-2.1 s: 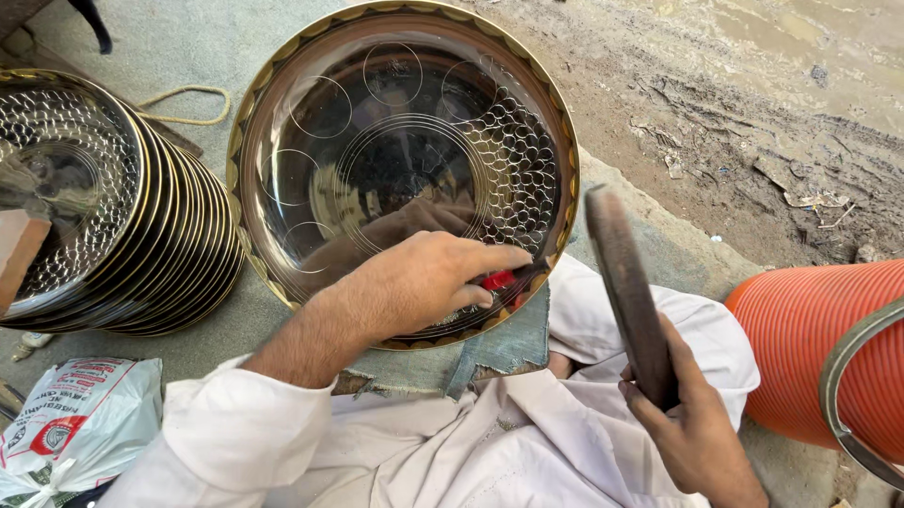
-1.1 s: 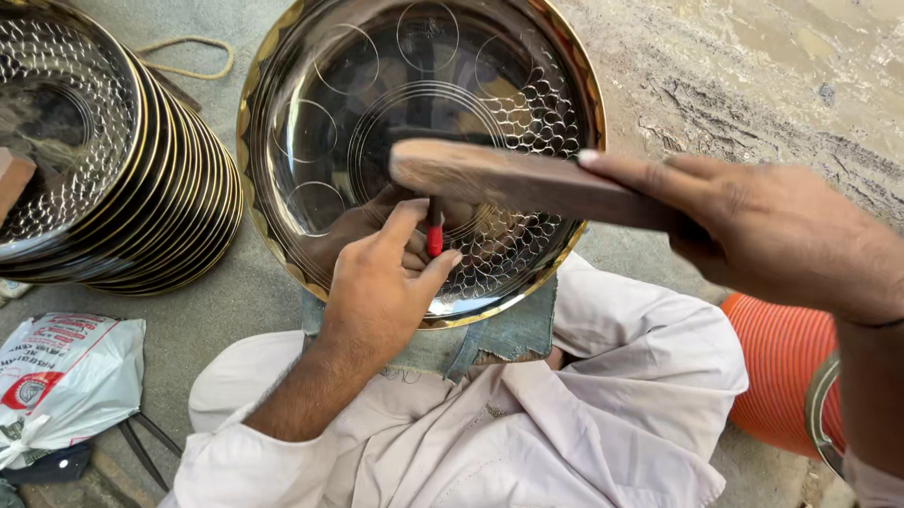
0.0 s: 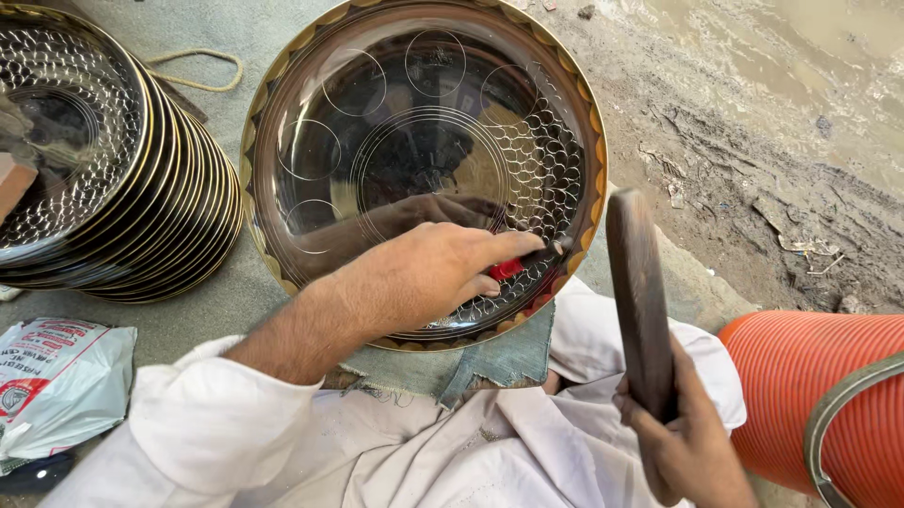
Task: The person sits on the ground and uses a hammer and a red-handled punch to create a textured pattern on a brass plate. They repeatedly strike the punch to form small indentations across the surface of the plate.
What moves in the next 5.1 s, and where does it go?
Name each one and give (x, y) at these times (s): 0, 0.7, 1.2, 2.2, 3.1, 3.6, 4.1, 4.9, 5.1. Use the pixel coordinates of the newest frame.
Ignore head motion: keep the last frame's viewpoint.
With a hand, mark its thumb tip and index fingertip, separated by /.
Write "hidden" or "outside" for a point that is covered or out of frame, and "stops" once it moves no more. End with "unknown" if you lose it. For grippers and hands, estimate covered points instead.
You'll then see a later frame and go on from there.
wooden mallet stick: (643, 317) (675, 237) (540, 148) (704, 274) (656, 240) (602, 114) (578, 171) (657, 300) (651, 261)
red-handled punch: (510, 265) (505, 257) (429, 251) (521, 265) (502, 246) (411, 255) (424, 249) (534, 256) (508, 244)
left hand: (501, 292)/(540, 240) (497, 277)/(520, 226) (447, 269)/(413, 223) (500, 286)/(536, 245) (467, 265)/(504, 211) (439, 262)/(395, 230) (448, 259)/(404, 218) (474, 265)/(545, 239) (475, 264)/(517, 226)
right hand: (625, 405)/(655, 332) (634, 350)/(665, 270) (701, 222)/(609, 130) (701, 386)/(725, 308) (690, 325)/(713, 245) (746, 166)/(627, 120) (770, 189)/(640, 125) (661, 367)/(696, 310) (661, 341)/(689, 264)

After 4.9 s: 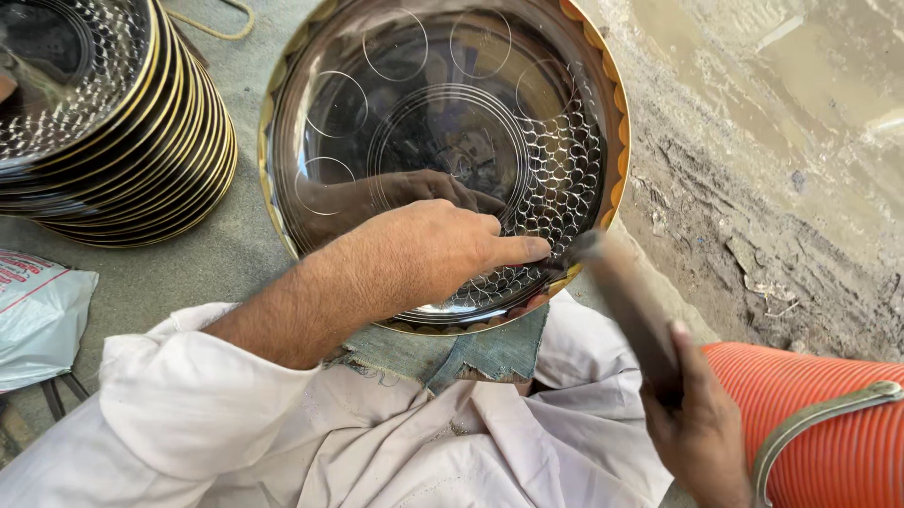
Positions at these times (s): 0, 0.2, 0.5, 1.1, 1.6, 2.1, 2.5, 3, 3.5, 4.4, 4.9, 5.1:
wooden mallet stick: (638, 322) (641, 283) (630, 157) (517, 125) (571, 213) (694, 193) (548, 368) (570, 339) (579, 334) (627, 274) (575, 179) (646, 210)
red-handled punch: (534, 260) (511, 244) (435, 210) (397, 230) (382, 221) (382, 290) (474, 224) (485, 245) (478, 241) (506, 221) (446, 219) (483, 211)
shiny brass-rimmed plate: (444, 152) (446, 156) (438, 154) (429, 177) (415, 177) (419, 191) (434, 192) (440, 181) (446, 176) (453, 182) (457, 178) (462, 176)
left hand: (472, 260)/(547, 244) (474, 259)/(522, 227) (450, 230)/(432, 170) (422, 240)/(388, 202) (413, 229)/(375, 188) (408, 303)/(371, 242) (478, 247)/(506, 172) (474, 265)/(519, 226) (465, 262)/(503, 218) (506, 239)/(531, 186) (468, 232)/(437, 185) (494, 233)/(488, 181)
right hand: (633, 388)/(675, 336) (638, 362)/(677, 290) (714, 250)/(684, 156) (715, 217)/(625, 86) (656, 274)/(621, 173) (593, 254)/(639, 220) (518, 404)/(525, 382) (583, 400)/(594, 351) (580, 401)/(594, 350) (657, 358)/(677, 256) (703, 253)/(607, 147) (715, 271)/(645, 165)

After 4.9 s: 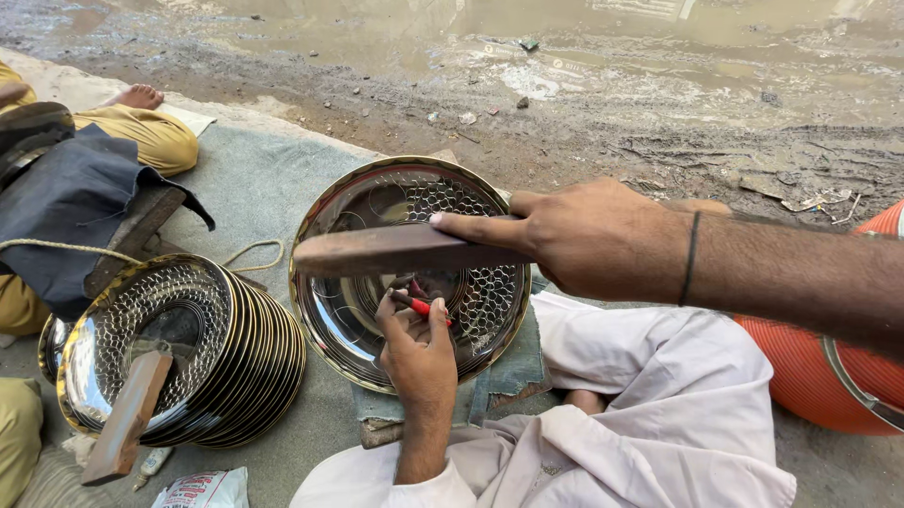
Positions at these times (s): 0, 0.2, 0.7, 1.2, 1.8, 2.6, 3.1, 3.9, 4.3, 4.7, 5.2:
wooden mallet stick: (438, 247) (512, 230) (590, 290) (591, 360) (482, 228) (505, 223) (564, 332) (395, 261) (426, 245) (480, 242) (603, 323)
red-handled punch: (420, 306) (442, 286) (481, 282) (502, 318) (434, 295) (457, 295) (490, 326) (403, 323) (426, 322) (438, 306) (490, 336)
shiny brass-rimmed plate: (411, 277) (414, 274) (416, 272) (413, 279) (413, 275) (404, 283) (400, 280) (391, 274) (397, 279) stops
left hand: (438, 306)/(402, 288) (457, 297)/(434, 266) (485, 299)/(489, 251) (486, 325)/(523, 301) (449, 306)/(425, 271) (467, 309)/(454, 263) (479, 339)/(506, 308) (424, 325)/(387, 305) (441, 327)/(412, 299) (451, 318)/(427, 278) (476, 349)/(504, 319)
right hand: (551, 238)/(444, 220) (586, 238)/(492, 206) (635, 361)/(616, 267) (613, 422)/(639, 351) (552, 272)/(483, 200) (580, 277)/(524, 197) (594, 396)/(615, 321) (499, 253)/(409, 233) (533, 248)/(454, 232) (566, 292)/(499, 224) (584, 398)/(597, 330)

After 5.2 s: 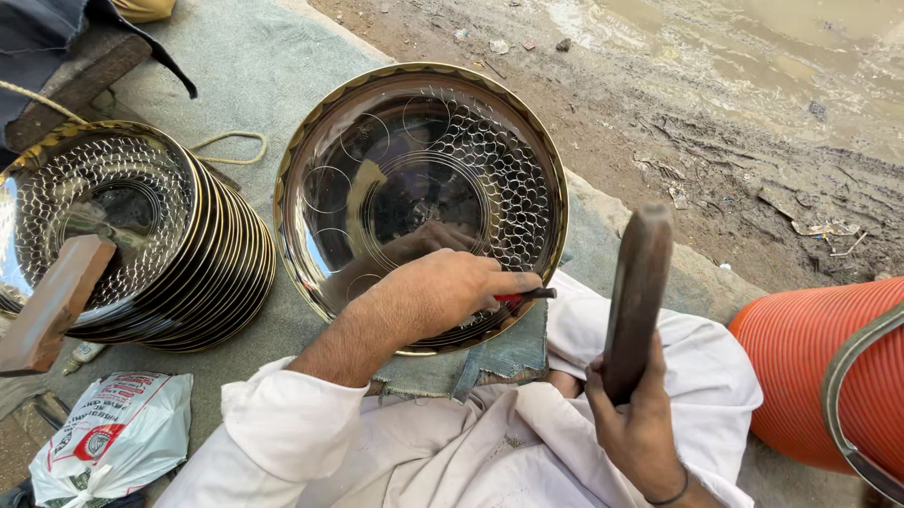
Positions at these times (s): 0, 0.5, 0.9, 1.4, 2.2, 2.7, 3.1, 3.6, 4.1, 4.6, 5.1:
wooden mallet stick: (636, 310) (519, 176) (484, 196) (545, 222) (621, 267) (465, 199) (538, 166) (586, 283) (583, 312) (518, 168) (579, 281)
red-handled punch: (514, 296) (453, 261) (431, 272) (474, 259) (486, 285) (425, 278) (473, 265) (501, 292) (492, 298) (429, 276) (489, 293)
left hand: (496, 307)/(535, 282) (466, 275)/(446, 227) (454, 284)/(423, 246) (482, 282)/(472, 232) (488, 307)/(502, 257) (447, 291)/(418, 259) (486, 292)/(476, 234) (500, 319)/(518, 270) (489, 324)/(509, 280) (450, 299)/(426, 281) (490, 323)/(501, 270)
right hand: (590, 380)/(629, 317) (597, 255)/(553, 155) (584, 229)/(492, 158) (632, 275)/(589, 176) (606, 354)/(618, 269) (558, 232)/(480, 162) (628, 249)/(581, 137) (611, 363)/(630, 279) (607, 379)/(635, 310) (607, 255)/(541, 177) (634, 364)/(619, 273)

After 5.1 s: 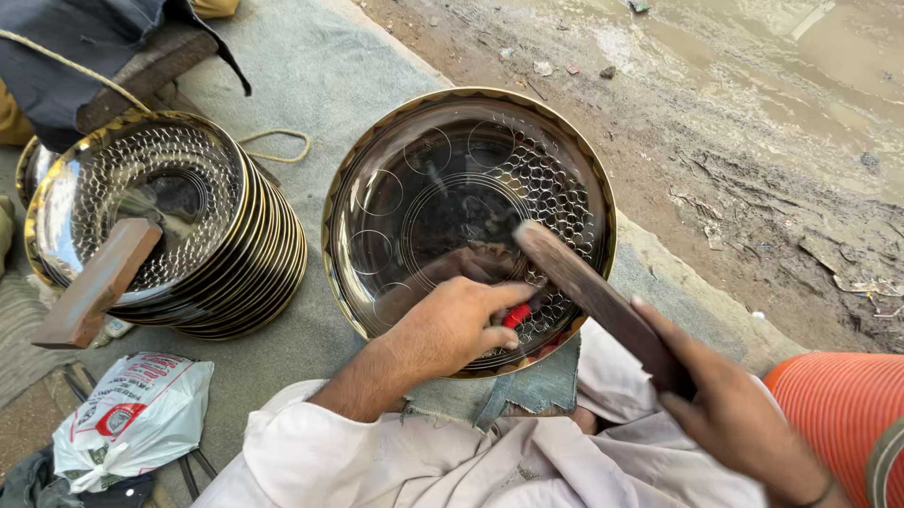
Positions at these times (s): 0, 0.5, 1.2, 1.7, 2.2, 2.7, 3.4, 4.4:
wooden mallet stick: (607, 310) (605, 253) (641, 295) (582, 297) (629, 342) (607, 249) (650, 359) (562, 229)
red-handled punch: (518, 313) (416, 272) (465, 286) (467, 296) (472, 300) (433, 288) (498, 326) (425, 301)
left hand: (516, 344)/(532, 292) (433, 296)/(428, 252) (468, 315)/(465, 254) (473, 323)/(478, 264) (469, 331)/(480, 278) (450, 309)/(421, 261) (491, 350)/(522, 308) (443, 319)/(418, 275)
right hand: (657, 402)/(650, 308) (573, 319)/(628, 253) (628, 381)/(668, 299) (642, 375)/(606, 276) (633, 401)/(638, 304) (658, 253)/(584, 204) (644, 443)/(675, 365) (633, 252)/(556, 212)

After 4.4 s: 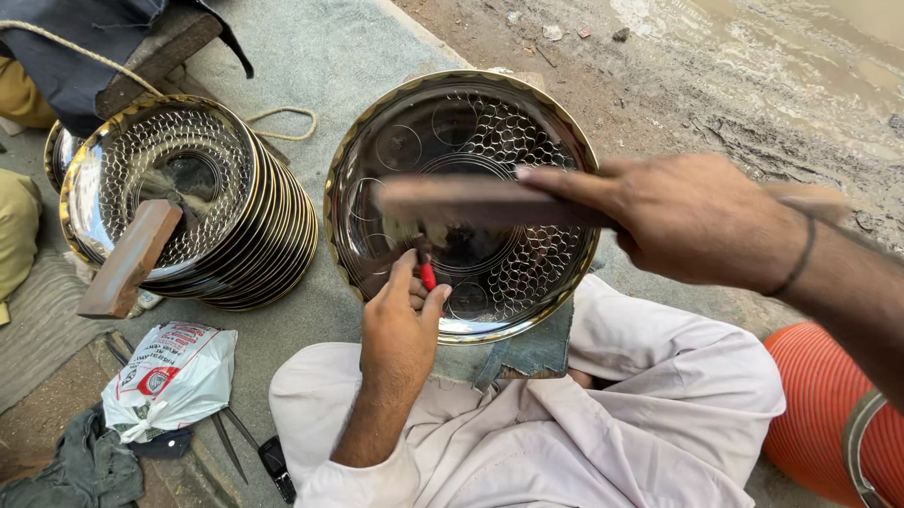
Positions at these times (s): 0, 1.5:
wooden mallet stick: (558, 202) (644, 223)
red-handled punch: (427, 274) (472, 269)
left hand: (445, 291)/(420, 249) (479, 296)/(469, 244)
right hand: (628, 222)/(552, 184) (654, 299)/(633, 200)

